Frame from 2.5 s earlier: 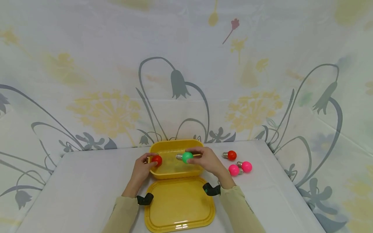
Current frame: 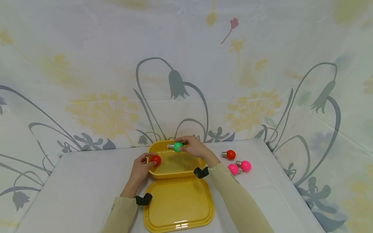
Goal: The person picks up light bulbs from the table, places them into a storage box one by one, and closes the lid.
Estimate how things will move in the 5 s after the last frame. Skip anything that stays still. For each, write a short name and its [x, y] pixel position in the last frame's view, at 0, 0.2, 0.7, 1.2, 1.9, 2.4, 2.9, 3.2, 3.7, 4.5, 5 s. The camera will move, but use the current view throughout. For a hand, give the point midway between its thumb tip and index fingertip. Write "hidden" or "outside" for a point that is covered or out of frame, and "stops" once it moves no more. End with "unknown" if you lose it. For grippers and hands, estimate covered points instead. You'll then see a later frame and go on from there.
green light bulb: [177, 147] [176, 147] [174, 148] [173, 149] [171, 149] [170, 149] [170, 150] [169, 151] [169, 153] stops
right hand: [178, 146] [177, 146] [176, 147] [175, 147] [174, 147] [173, 147] [172, 148] stops

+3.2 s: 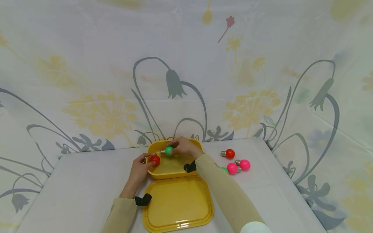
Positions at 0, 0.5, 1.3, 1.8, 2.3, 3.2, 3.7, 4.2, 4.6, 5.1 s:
right hand: [170, 149] [170, 150] [169, 152] [169, 150] [170, 146] [175, 142] [181, 142] [191, 144] [200, 146] [209, 149]

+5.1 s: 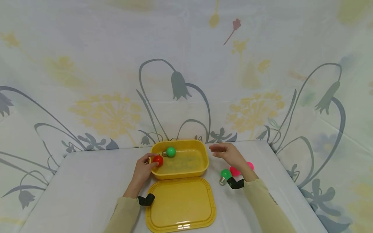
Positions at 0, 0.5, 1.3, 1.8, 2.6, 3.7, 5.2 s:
green light bulb: [225, 176] [225, 176] [225, 176] [226, 177] [226, 182] [227, 185] [226, 185]
right hand: [212, 150] [222, 159] [225, 169] [227, 173] [227, 181] stops

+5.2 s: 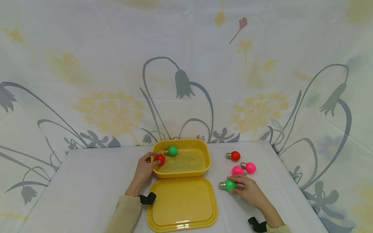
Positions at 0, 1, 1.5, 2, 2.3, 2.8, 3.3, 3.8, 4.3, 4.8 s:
green light bulb: [228, 186] [228, 186] [228, 181] [225, 178] [222, 176] [216, 170] [212, 168] [208, 167] [205, 165] [203, 162]
right hand: [229, 184] [230, 183] [230, 180] [227, 177] [225, 175] [218, 169] [214, 167] [211, 165] [209, 163] [207, 161]

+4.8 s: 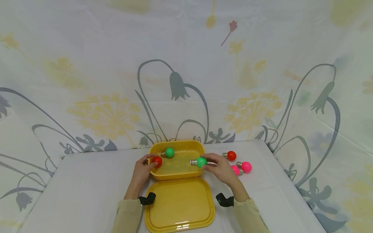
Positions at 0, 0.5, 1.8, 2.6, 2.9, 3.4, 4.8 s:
green light bulb: [200, 162] [197, 161] [194, 155] [192, 152] [191, 152] [191, 153] [189, 149]
right hand: [203, 161] [201, 159] [197, 153] [195, 151] [194, 151] [194, 151] [192, 147]

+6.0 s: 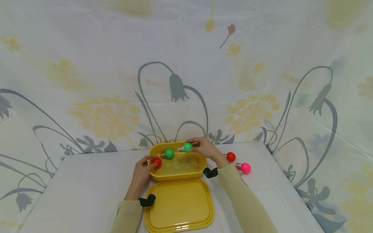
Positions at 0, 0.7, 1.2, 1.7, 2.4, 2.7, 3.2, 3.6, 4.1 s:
green light bulb: [186, 148] [184, 149] [183, 150] [184, 150] [185, 151] [184, 152] stops

